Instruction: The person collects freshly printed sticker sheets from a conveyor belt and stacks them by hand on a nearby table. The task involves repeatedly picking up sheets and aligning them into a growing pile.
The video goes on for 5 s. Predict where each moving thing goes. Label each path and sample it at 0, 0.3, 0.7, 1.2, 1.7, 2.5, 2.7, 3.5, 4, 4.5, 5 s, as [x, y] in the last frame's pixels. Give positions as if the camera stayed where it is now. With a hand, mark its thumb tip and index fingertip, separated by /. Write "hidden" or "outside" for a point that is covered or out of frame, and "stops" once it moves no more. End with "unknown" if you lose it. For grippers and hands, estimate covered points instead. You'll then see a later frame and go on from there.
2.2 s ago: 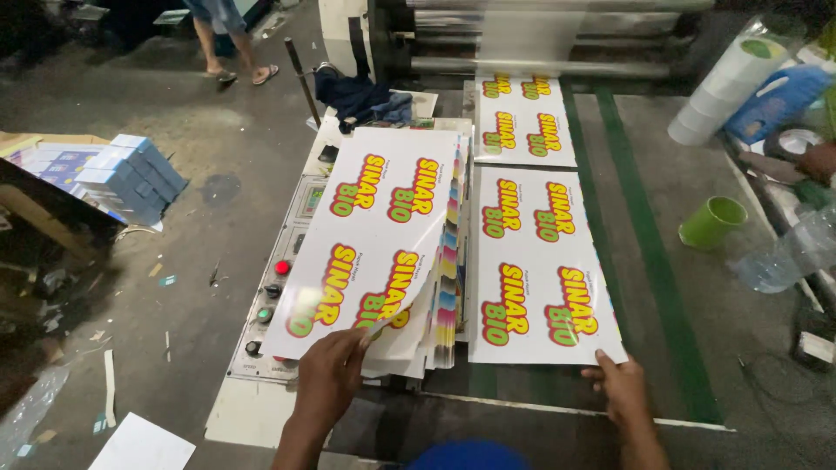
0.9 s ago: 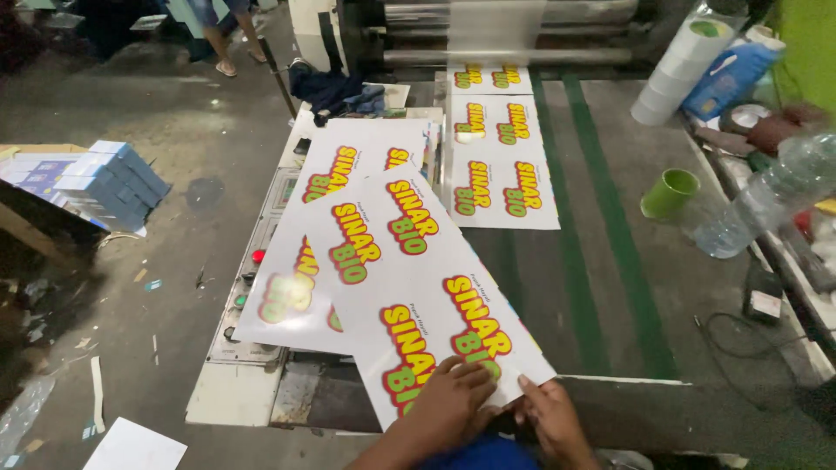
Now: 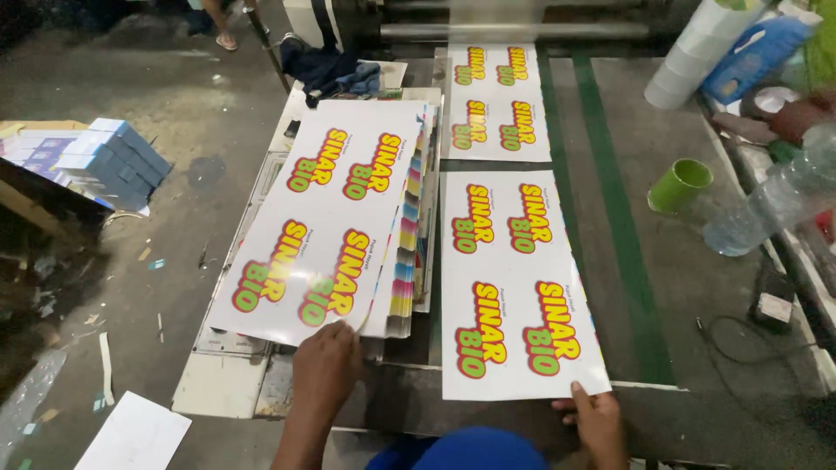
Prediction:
SINAR BIO sticker sheet: [513, 274] [484, 239] [455, 195] [455, 195] [455, 195] [455, 195] [455, 195] [455, 195] [455, 195] [455, 195] hidden
SINAR BIO sticker sheet: [328, 218] [309, 218] [294, 214] [267, 221] [349, 258] [504, 302] [510, 282] [481, 80] stops
SINAR BIO sticker sheet: hidden hidden hidden [354, 245] [354, 245] [318, 221] [314, 218] [268, 227] [351, 243] [486, 242] [509, 281]
SINAR BIO sticker sheet: hidden hidden hidden hidden hidden hidden hidden [367, 267] [367, 267] [334, 225] [321, 221]
left hand: [358, 339]/[350, 338] [339, 329]/[328, 338] [308, 312]/[299, 309] [322, 278]/[320, 273] [439, 370]/[438, 345] [329, 337]/[330, 331] [329, 337]/[334, 327] [312, 333]/[313, 319] [374, 371]/[386, 351] [371, 364]/[359, 314] [290, 310]/[290, 300]
right hand: [574, 384]/[570, 381] [545, 333]/[542, 334] [541, 319]/[551, 306] [487, 342]/[486, 326] [470, 356]/[468, 340] [560, 412]/[558, 405] [560, 389]/[556, 383] [473, 329]/[473, 317] [416, 361]/[419, 360] [546, 375]/[539, 371] [571, 398]/[565, 391]

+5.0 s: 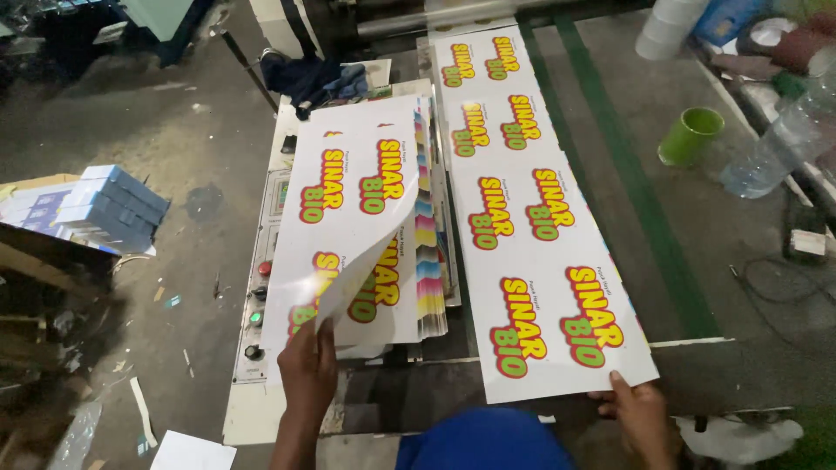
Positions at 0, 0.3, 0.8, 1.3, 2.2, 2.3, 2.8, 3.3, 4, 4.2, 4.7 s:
SINAR BIO sticker sheet: [539, 268] [533, 258] [518, 213] [494, 47] stops
SINAR BIO sticker sheet: [347, 235] [346, 242] [343, 240] [339, 249] [455, 275] [459, 284] [509, 256] [549, 212] [521, 164] [518, 170] [506, 129]
SINAR BIO sticker sheet: hidden hidden hidden hidden [362, 208] [362, 208] [362, 208] [362, 208] [362, 208] [353, 231] [355, 226]
left hand: [329, 327]/[327, 316] [321, 328]/[322, 317] [315, 331]/[315, 322] [357, 332]/[357, 316] [780, 109]/[815, 62] [783, 72]/[810, 26] outside [612, 279]/[615, 267] [375, 344]/[376, 314] [371, 356]/[374, 341] [370, 346]/[364, 348]
right hand: [615, 375]/[607, 369] [594, 362]/[589, 358] [568, 297]/[564, 294] [547, 273]/[547, 267] [555, 364]/[549, 354] [560, 372]/[555, 353] [589, 360]/[590, 344] [599, 312]/[596, 303] [561, 233]/[560, 230] [568, 277]/[571, 267] [513, 214]/[522, 195]

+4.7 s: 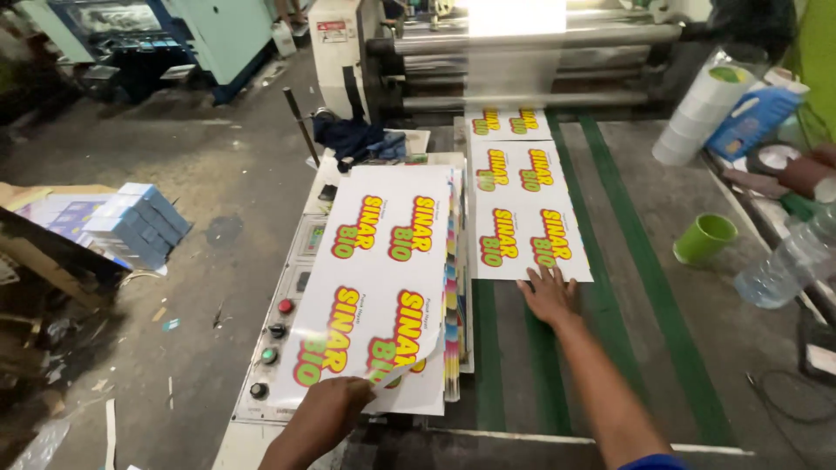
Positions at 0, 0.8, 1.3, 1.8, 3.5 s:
SINAR BIO sticker sheet: [522, 206] [520, 140] [520, 140] [520, 140] hidden
SINAR BIO sticker sheet: [376, 277] [438, 274] [538, 284] [533, 268] [513, 169]
left hand: [370, 399]/[363, 400] [486, 394]/[488, 367] [425, 422]/[409, 381] [375, 414]/[377, 399] [387, 419]/[391, 403]
right hand: [519, 285]/[530, 268] [506, 392]/[484, 374] [589, 391]/[587, 386] [578, 353]/[577, 348] unknown

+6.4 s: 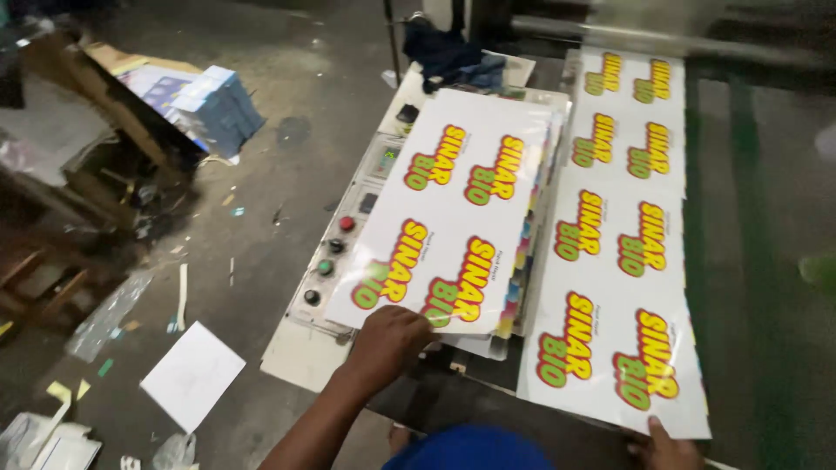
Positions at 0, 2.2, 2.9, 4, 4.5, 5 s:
SINAR BIO sticker sheet: [611, 295] [633, 99] [633, 99] [633, 99] [633, 99] hidden
SINAR BIO sticker sheet: [444, 213] hidden [626, 287] [660, 113] stops
SINAR BIO sticker sheet: hidden [445, 216] [459, 211] [484, 256] [551, 290] [611, 320]
SINAR BIO sticker sheet: hidden hidden hidden [358, 249] [358, 249] [448, 217]
left hand: [428, 341]/[423, 338] [429, 360]/[432, 335] [429, 346]/[432, 332] [523, 403]/[522, 380] [434, 367]/[433, 341] [428, 339]/[429, 329]

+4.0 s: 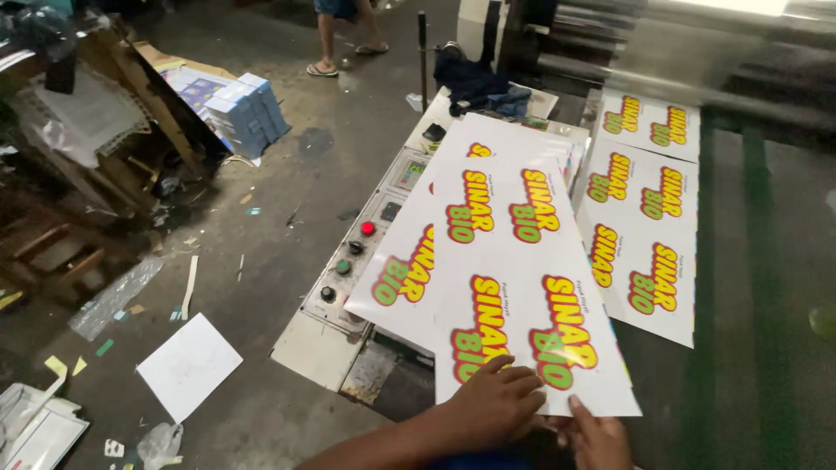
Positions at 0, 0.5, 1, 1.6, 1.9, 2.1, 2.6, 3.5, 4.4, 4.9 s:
SINAR BIO sticker sheet: [513, 270] [573, 310] [628, 346] [668, 303] [677, 274] [700, 148] stops
SINAR BIO sticker sheet: [415, 242] [415, 242] [512, 219] [537, 223] [523, 225] [514, 218] [530, 266] [639, 342] [637, 298] [713, 203]
SINAR BIO sticker sheet: hidden hidden hidden hidden [507, 309] [507, 309] [507, 309] [494, 223] [490, 230] [511, 280]
left hand: [535, 422]/[535, 399] [447, 379]/[448, 354] [447, 349]/[449, 339] [443, 344]/[444, 333] [424, 326]/[425, 315] [428, 328]/[428, 317] [533, 425]/[535, 406] [432, 351]/[440, 334] [434, 349]/[437, 335] [519, 417]/[520, 399]

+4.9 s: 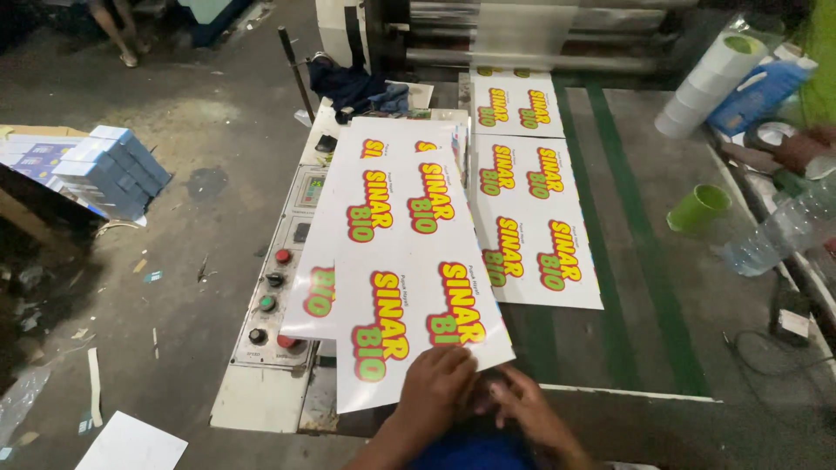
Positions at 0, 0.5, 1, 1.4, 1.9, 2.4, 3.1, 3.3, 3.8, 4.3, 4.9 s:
SINAR BIO sticker sheet: [409, 261] [471, 278] [553, 302] [555, 317] [544, 278] [532, 182] stops
SINAR BIO sticker sheet: [316, 261] [316, 261] [316, 261] [384, 220] [388, 238] [406, 268] [521, 296] [543, 307] [554, 336] [537, 295] [536, 242]
SINAR BIO sticker sheet: hidden hidden hidden hidden hidden [378, 222] [378, 222] [378, 222] [383, 227] [381, 237] [406, 260]
left hand: [474, 380]/[471, 364] [427, 352]/[423, 333] [387, 355]/[383, 335] [376, 342]/[378, 333] [391, 353]/[388, 346] [443, 389]/[443, 378] [414, 348]/[396, 312] [397, 349]/[385, 317] [382, 344]/[378, 344] [372, 340]/[372, 331] [454, 377]/[455, 361]
right hand: [498, 384]/[486, 370] [566, 387]/[556, 381] [628, 435]/[625, 424] [624, 442]/[618, 434] [600, 369]/[593, 365] [534, 392]/[527, 378] [584, 409]/[579, 402] [603, 422]/[600, 410] [621, 453]/[617, 444] [585, 390]/[582, 385] [548, 382]/[543, 368]

